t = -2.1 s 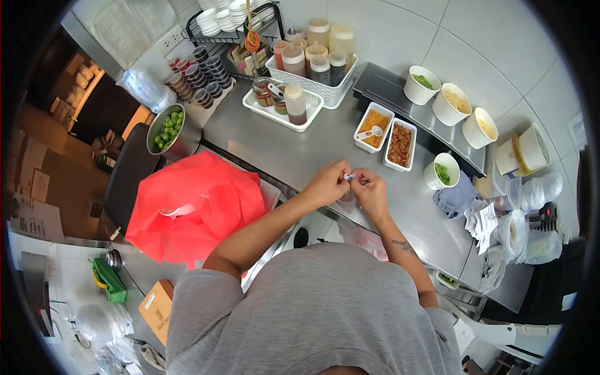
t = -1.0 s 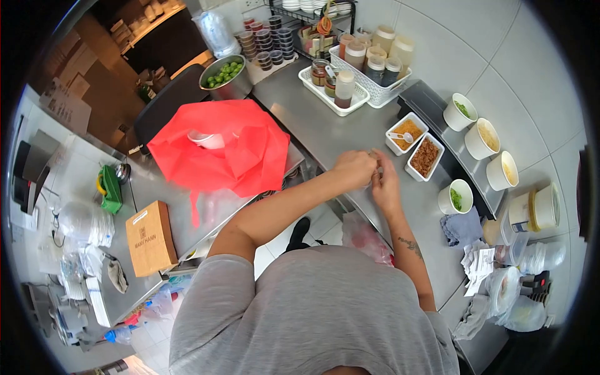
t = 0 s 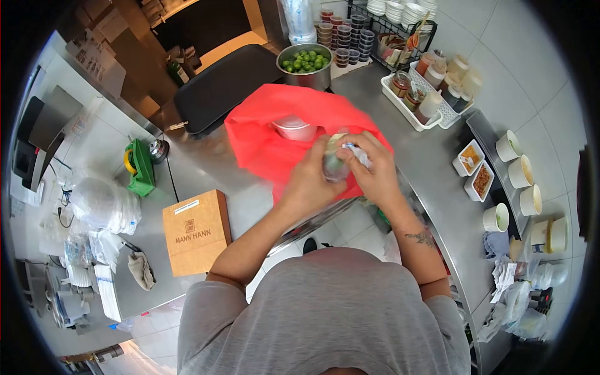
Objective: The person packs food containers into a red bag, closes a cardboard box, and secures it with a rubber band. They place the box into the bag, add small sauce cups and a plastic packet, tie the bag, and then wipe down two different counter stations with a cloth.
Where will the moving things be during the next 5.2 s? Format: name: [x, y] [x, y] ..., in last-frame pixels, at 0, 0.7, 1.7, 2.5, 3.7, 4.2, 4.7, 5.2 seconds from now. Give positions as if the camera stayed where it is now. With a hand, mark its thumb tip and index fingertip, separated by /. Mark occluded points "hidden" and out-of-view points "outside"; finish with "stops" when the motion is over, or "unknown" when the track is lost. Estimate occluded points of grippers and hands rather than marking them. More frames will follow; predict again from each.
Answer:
red tote bag: [291, 136] [318, 140] [323, 143] [321, 145] [358, 130] [348, 130] [326, 148] [314, 112]
brown cardboard food box: [198, 232] [198, 232] [205, 236] [222, 247] [302, 132] [319, 117] [337, 105] [357, 72]
small clear plastic packet of condiments: [335, 159] [309, 139] [299, 152] [299, 152] hidden hidden hidden hidden
crumpled white paper scrap: [358, 155] hidden hidden hidden hidden hidden [427, 128] [442, 38]
left hand: [347, 181]/[328, 139] [316, 152]/[324, 146] [199, 260]/[195, 274] [215, 282]/[215, 269] [267, 161]/[262, 150] [315, 136]/[307, 129] [264, 145]/[255, 131] [216, 60]/[203, 29]
right hand: [344, 158]/[350, 134] [373, 115]/[368, 122] [393, 152]/[379, 121] [383, 184]/[373, 171] [391, 174]/[380, 169] [350, 187]/[339, 188] [425, 79]/[407, 74] outside

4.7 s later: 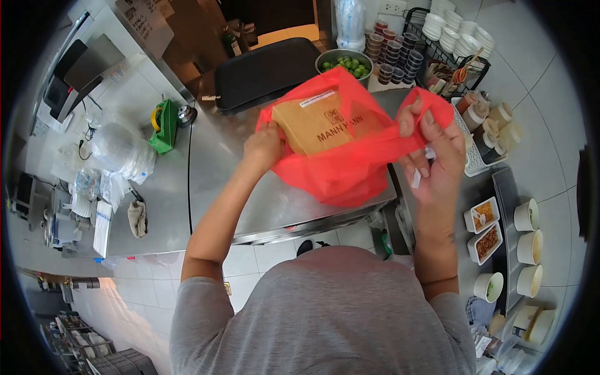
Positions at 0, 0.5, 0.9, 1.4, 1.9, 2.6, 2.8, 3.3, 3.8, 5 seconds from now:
red tote bag: [339, 159] [339, 121] [337, 114] [270, 109] [269, 131] [276, 128] [281, 140] [265, 119] [246, 67] [248, 49]
brown cardboard food box: [323, 122] [350, 91] [358, 84] hidden hidden hidden hidden hidden hidden hidden
crumpled white paper scrap: [419, 172] [466, 70] [467, 58] [282, 27] [348, 156] hidden hidden hidden [319, 86] hidden
left hand: [275, 140]/[271, 124] [246, 48]/[236, 17] outside outside [236, 133]/[252, 132] [237, 54]/[247, 33] [244, 98]/[259, 56] [222, 25]/[226, 30] outside outside
right hand: [434, 115]/[413, 104] [476, 12]/[450, 3] outside [224, 25]/[217, 16] [326, 120]/[331, 121] [279, 92]/[282, 60] [272, 85]/[268, 73] [252, 100]/[272, 47] [296, 76]/[313, 57] [430, 153]/[429, 152]

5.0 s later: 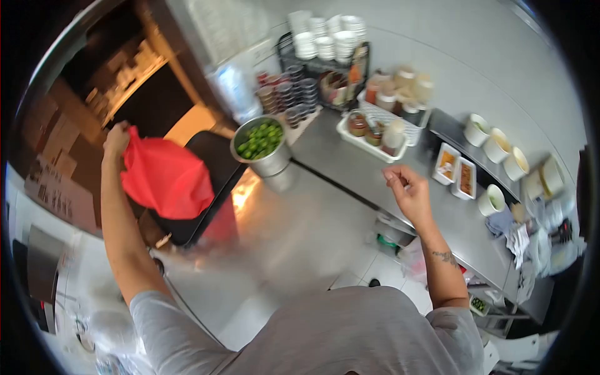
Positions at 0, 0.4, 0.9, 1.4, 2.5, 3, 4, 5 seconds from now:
red tote bag: [166, 176] [186, 179] [186, 179] [186, 179] [155, 182] [162, 182] stops
left hand: [126, 130]/[129, 126] [231, 26]/[235, 20] [442, 193]/[442, 179] [362, 252]/[351, 238] [119, 168]/[122, 162] [135, 177]/[134, 176] [155, 262]/[143, 259] outside
right hand: [390, 173]/[388, 171] [537, 120]/[531, 115] unknown

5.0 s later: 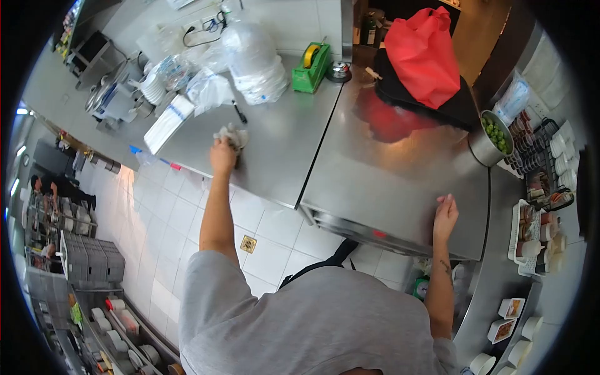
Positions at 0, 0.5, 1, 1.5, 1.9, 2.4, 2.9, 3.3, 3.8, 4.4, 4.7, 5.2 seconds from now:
beige wiping cloth: [231, 138] [259, 173] [196, 158] [209, 154] [215, 152] [213, 154] [213, 159] [216, 168] [223, 251] stops
left hand: [231, 146]/[228, 140] [266, 180]/[263, 176] [221, 186]/[218, 168] [231, 162]/[236, 153] [245, 156]/[248, 151] [245, 157]/[248, 152] [245, 159]/[249, 152] [243, 158]/[250, 151] [319, 275]/[331, 274] [364, 341]/[372, 344] [385, 366]/[386, 365] outside
right hand: [448, 195]/[439, 200] [338, 193]/[330, 195] [240, 165]/[229, 174] [300, 324]/[299, 329] [273, 331]/[267, 333] [271, 336]/[265, 338] [256, 348]/[251, 347] [246, 369]/[242, 366] outside outside outside outside

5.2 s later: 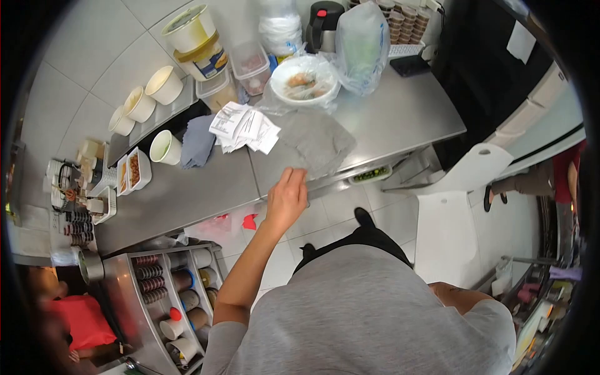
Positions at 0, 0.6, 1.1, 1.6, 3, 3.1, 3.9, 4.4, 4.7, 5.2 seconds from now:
gray wiping cloth: [314, 142] [324, 132] [322, 133] [323, 132] [321, 129] stops
left hand: [302, 182]/[304, 175] [331, 139]/[326, 130] [328, 140]/[323, 132] [327, 139]/[323, 131] [323, 137]/[319, 132] stops
right hand: [408, 300]/[403, 306] [458, 231]/[457, 240] [464, 218]/[464, 227] [463, 212]/[464, 221] [359, 149]/[355, 147] stops

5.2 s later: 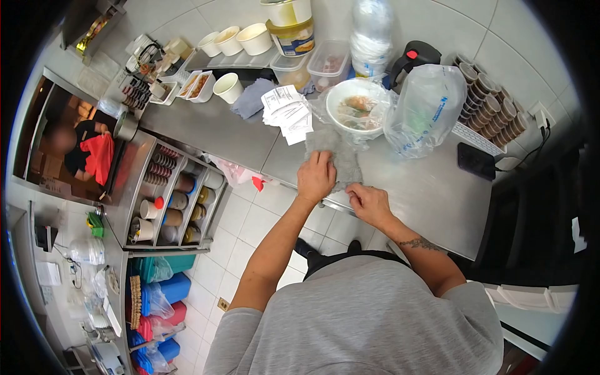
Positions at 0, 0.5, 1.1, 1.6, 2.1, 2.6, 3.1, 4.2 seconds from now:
left hand: [331, 165]/[330, 157] [332, 164]/[331, 155] [333, 165]/[331, 157] [327, 164]/[329, 157] [328, 265]/[328, 267] [309, 283]/[316, 274] [312, 282]/[318, 270] [306, 294]/[306, 289]
right hand: [353, 194]/[351, 191] [354, 194]/[352, 192] [355, 195]/[351, 191] [367, 232]/[366, 231] [404, 276]/[401, 270] [398, 277]/[391, 267] [390, 270]/[392, 263] [372, 270]/[369, 265]

